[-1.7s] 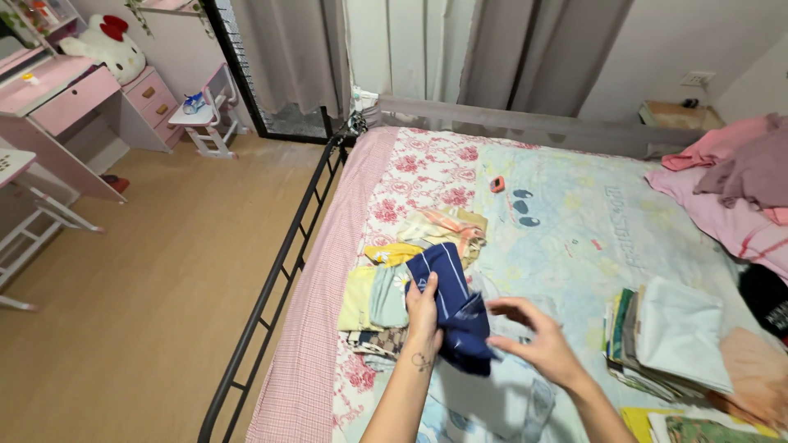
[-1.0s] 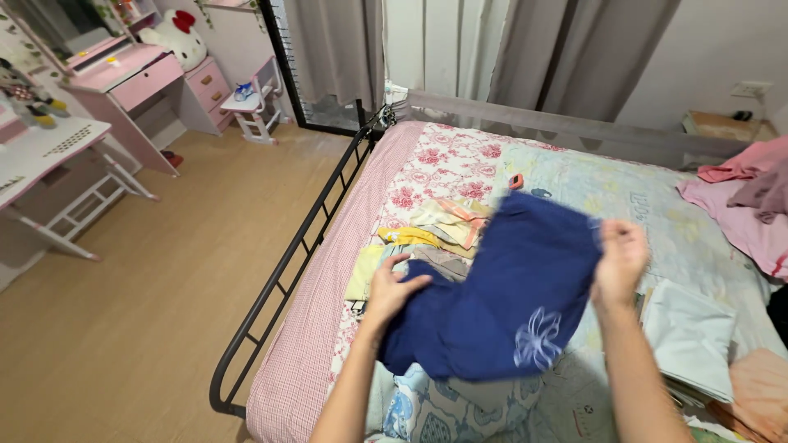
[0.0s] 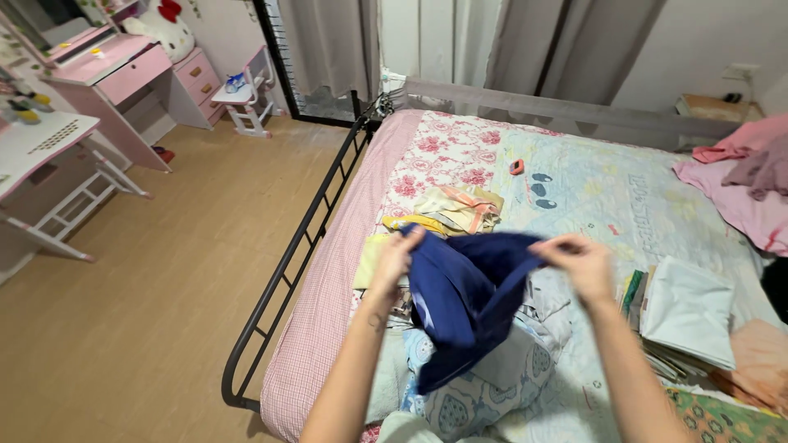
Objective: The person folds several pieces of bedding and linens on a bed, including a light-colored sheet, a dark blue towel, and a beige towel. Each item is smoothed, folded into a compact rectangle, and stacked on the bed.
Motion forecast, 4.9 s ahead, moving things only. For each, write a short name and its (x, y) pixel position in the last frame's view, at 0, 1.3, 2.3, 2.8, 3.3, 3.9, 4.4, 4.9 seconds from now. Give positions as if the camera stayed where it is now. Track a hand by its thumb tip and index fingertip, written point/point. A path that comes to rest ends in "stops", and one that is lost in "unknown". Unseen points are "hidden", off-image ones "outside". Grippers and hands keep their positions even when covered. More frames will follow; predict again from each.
navy blue cloth with white flower print: (468, 298) (509, 290) (543, 304) (519, 298) (518, 309) (507, 321) (508, 306) (499, 206)
left hand: (420, 229)/(423, 241) (456, 280)/(465, 270) (415, 274)/(425, 272) (405, 281)/(410, 280) (420, 299)/(427, 297) (427, 286)/(444, 259) (412, 257)/(425, 241) (387, 266)/(388, 256)
right hand: (544, 250)/(544, 247) (575, 269)/(577, 269) (717, 331)/(716, 326) (659, 331)/(612, 289) (671, 347)/(644, 334) (596, 335)/(599, 325) (599, 330)/(601, 314) (597, 323)/(592, 317)

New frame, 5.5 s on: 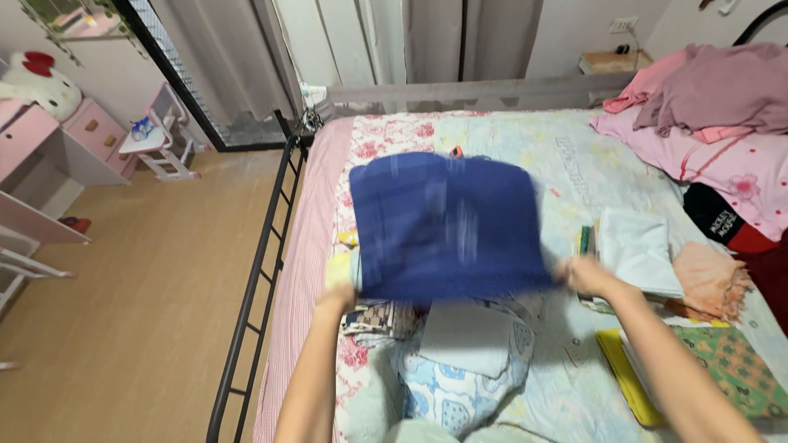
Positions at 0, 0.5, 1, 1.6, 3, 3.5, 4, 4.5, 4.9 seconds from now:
navy blue cloth with white flower print: (448, 229) (456, 266) (462, 275) (486, 299) (479, 228) (427, 282) (466, 316) (471, 336) (473, 343)
left hand: (349, 289)/(349, 290) (352, 294)/(372, 283) (380, 308)/(385, 294) (503, 318)/(496, 287) (261, 259)/(265, 245) (275, 354)/(282, 345) (398, 326)/(402, 313) (406, 290)/(380, 270) (402, 320)/(406, 297)
right hand: (576, 283)/(561, 279) (586, 266)/(580, 259) (605, 277)/(599, 271) (525, 319)/(516, 307) (658, 206)/(669, 203) (595, 313)/(600, 307) (431, 344)/(428, 300) (410, 386)/(387, 374) (416, 410)/(392, 398)

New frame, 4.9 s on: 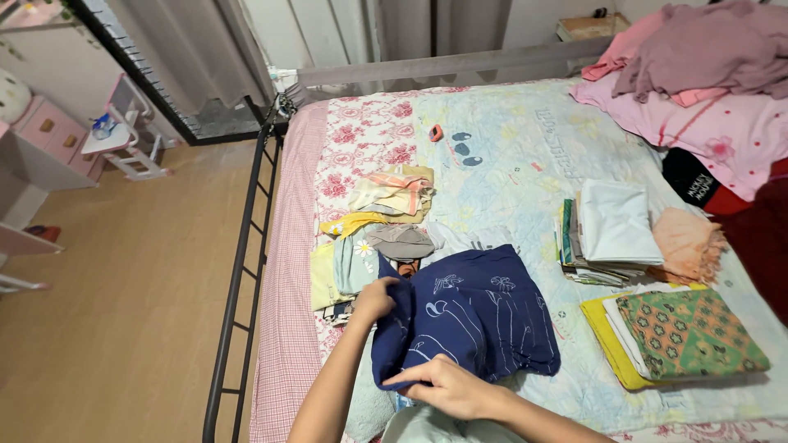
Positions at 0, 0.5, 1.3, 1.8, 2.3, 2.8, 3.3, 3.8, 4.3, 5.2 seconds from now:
navy blue cloth with white flower print: (465, 320) (459, 295) (505, 277) (495, 285) (460, 265) (331, 265) (314, 285) (457, 234) (522, 241) (534, 311)
left hand: (394, 303)/(396, 279) (392, 321)/(399, 250) (397, 287)/(407, 284) (520, 219)/(480, 217) (478, 174)/(430, 181) (227, 175)/(204, 192) outside/(29, 264) (201, 266)/(210, 276) (464, 260)/(447, 204) (509, 278)/(511, 278)
right hand: (411, 392)/(387, 383) (490, 287)/(478, 282) (542, 218)/(536, 204) (515, 232)/(516, 215) (480, 292)/(477, 256) (468, 315)/(468, 302) (526, 293)/(527, 278) (663, 193)/(673, 180) (544, 234)/(511, 201) (577, 192)/(601, 167)

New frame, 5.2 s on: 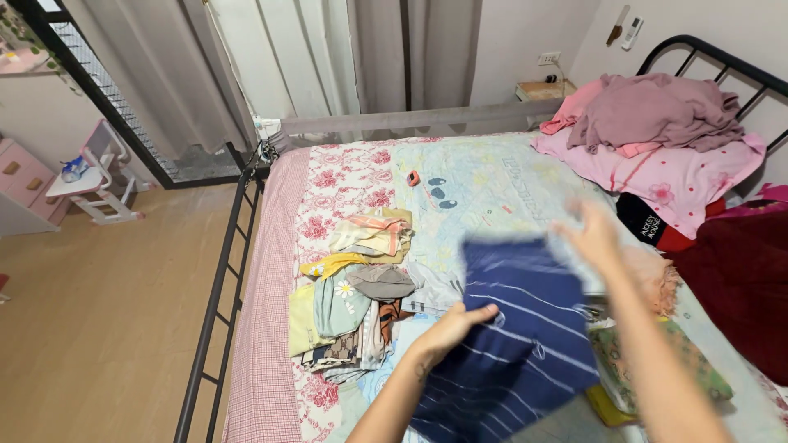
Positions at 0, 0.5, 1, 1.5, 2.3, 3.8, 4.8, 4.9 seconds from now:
navy blue cloth with white flower print: (517, 338) (447, 322) (443, 278) (429, 277) (434, 357) (435, 326) stops
left hand: (492, 307)/(494, 308) (429, 285)/(437, 284) (379, 241)/(359, 228) (390, 246)/(389, 226) (406, 434)/(411, 423) (412, 302)/(413, 296) (383, 303)/(364, 298) (381, 302)/(359, 290)
right hand: (549, 227)/(567, 205) (508, 274)/(493, 282) (502, 237)/(503, 213) (477, 248)/(476, 223) (490, 415)/(476, 395) (499, 276)/(462, 293) (467, 307)/(471, 269) (471, 301)/(474, 272)

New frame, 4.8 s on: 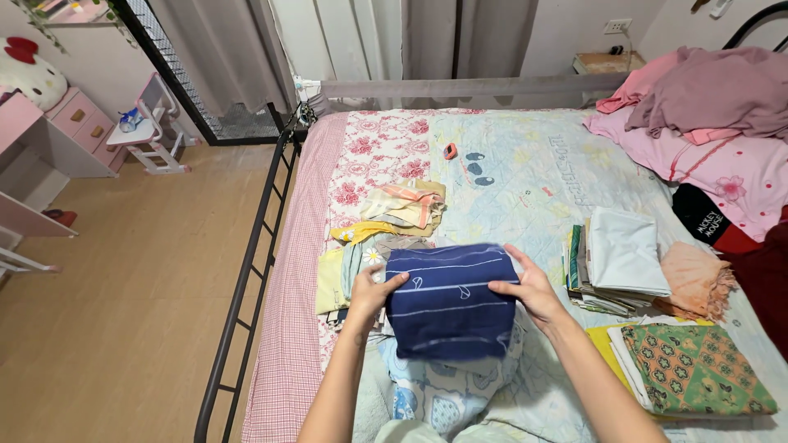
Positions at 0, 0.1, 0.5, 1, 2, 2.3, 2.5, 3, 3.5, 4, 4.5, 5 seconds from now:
navy blue cloth with white flower print: (451, 300) (451, 305) (454, 309) (447, 278) (464, 322) (508, 336) (540, 310) (590, 288) (569, 259) (573, 287) (632, 251) (613, 260)
left hand: (405, 275)/(387, 268) (403, 274)/(382, 259) (420, 304)/(416, 266) (402, 263)/(399, 251) (413, 292)/(446, 299) (486, 281)/(505, 294) (516, 267)/(535, 279) (645, 256)/(625, 258) (586, 198)/(580, 206) (544, 206)/(539, 233) (591, 254)/(575, 261) (592, 288)/(574, 289)
right hand: (491, 287)/(499, 250) (496, 282)/(502, 253) (502, 286)/(496, 264) (485, 284)/(484, 266) (511, 274)/(493, 276) (531, 267)/(523, 261) (589, 252)/(582, 238) (633, 235)/(633, 220) (642, 257)/(631, 241) (641, 279)/(625, 272) (665, 250)/(664, 255) (647, 273)/(636, 275)

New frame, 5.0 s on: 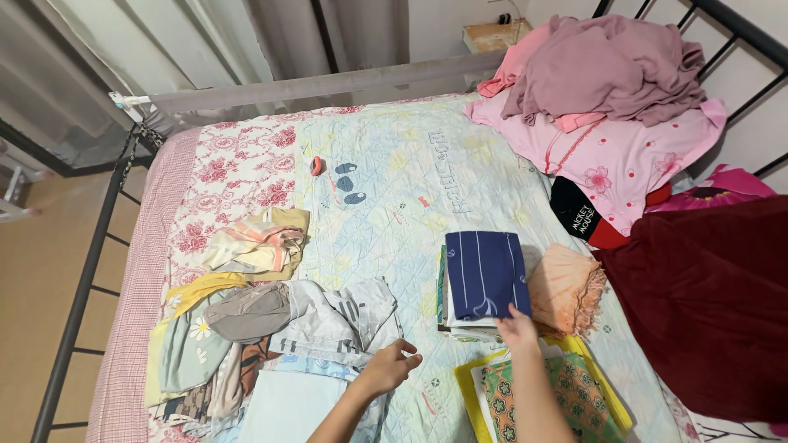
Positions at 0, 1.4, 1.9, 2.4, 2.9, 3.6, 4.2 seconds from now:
navy blue cloth with white flower print: (488, 274) (507, 263) stops
grey-beige cloth: (248, 313) (248, 313) (248, 313) (209, 320) (195, 394) (192, 382) (175, 422)
left hand: (420, 356)/(411, 351) (340, 420)/(337, 415) outside/(206, 442) (164, 401)/(165, 394) (145, 368)/(153, 350) (153, 362)/(163, 365) outside/(99, 437)
right hand: (508, 297)/(501, 297) (338, 348)/(335, 320) (260, 352)/(256, 339) (225, 326)/(230, 315) (192, 374)/(196, 339) (195, 385)/(206, 362) (151, 352)/(162, 349)

